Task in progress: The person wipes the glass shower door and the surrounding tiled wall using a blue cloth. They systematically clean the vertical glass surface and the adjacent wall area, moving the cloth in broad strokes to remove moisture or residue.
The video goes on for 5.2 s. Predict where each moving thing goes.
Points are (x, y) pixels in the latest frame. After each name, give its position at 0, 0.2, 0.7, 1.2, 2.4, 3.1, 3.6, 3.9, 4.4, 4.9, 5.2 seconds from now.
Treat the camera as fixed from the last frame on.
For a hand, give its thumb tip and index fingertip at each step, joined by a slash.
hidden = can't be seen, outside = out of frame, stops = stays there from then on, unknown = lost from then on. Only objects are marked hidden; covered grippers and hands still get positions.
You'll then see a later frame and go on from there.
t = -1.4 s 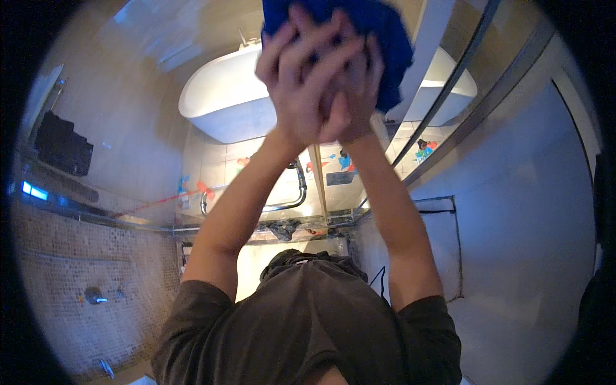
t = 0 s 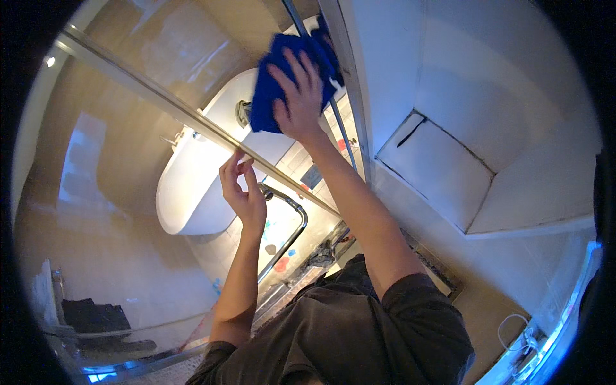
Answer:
blue cloth: (289, 81) (322, 126) (310, 189) (297, 207) (194, 161) (176, 145) (168, 159) (161, 160) (191, 175) (205, 176) (218, 185)
glass shower door with chrome handle: (193, 207) (193, 207) (193, 207) (193, 207) (195, 240) (155, 260) (155, 232) (149, 243) (135, 211) (167, 221) (183, 213)
left hand: (248, 165)/(240, 151) (250, 165)/(241, 153) (252, 178)/(244, 166) (233, 244)/(229, 240) (259, 233)/(255, 231) (259, 241)/(256, 241) (242, 190)/(238, 202) (236, 190)/(236, 205) (211, 179)/(215, 198) (253, 197)/(261, 200) (259, 185)/(276, 187)
right hand: (275, 98)/(273, 68) (314, 138)/(320, 113) (319, 170)/(315, 175) (298, 203)/(294, 187) (194, 156)/(189, 147) (174, 145)/(169, 141) (163, 164)/(161, 167) (159, 164)/(155, 169) (180, 182)/(181, 192) (199, 188)/(202, 191) (212, 195)/(218, 202)

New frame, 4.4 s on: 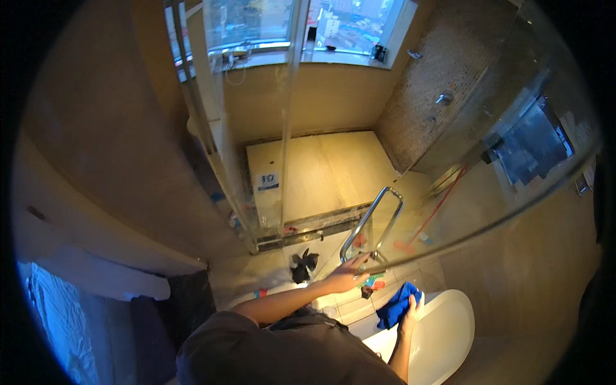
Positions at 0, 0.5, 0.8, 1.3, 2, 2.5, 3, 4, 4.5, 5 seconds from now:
blue cloth: (398, 305) (379, 295) (369, 285) (284, 294) (85, 156) (80, 161) (76, 143) (92, 175) (54, 151) (67, 152)
glass shower door with chrome handle: (448, 197) (396, 168) (374, 169) (381, 134) stops
left hand: (369, 277)/(370, 253) (323, 216)/(319, 214) (313, 227)/(300, 216) (278, 277)/(276, 270) (72, 144)/(58, 147) (91, 157)/(62, 153) (89, 137)/(61, 126) (105, 168)/(80, 155) (56, 139)/(33, 132) (79, 142)/(54, 132)
right hand: (413, 296)/(417, 289) (389, 279)/(388, 277) (377, 269)/(374, 264) (290, 278)/(283, 267) (127, 141)/(120, 111) (149, 127)/(126, 98) (169, 98)/(158, 66) (178, 100)/(199, 63) (174, 103)/(192, 71) (177, 99)/(192, 67)

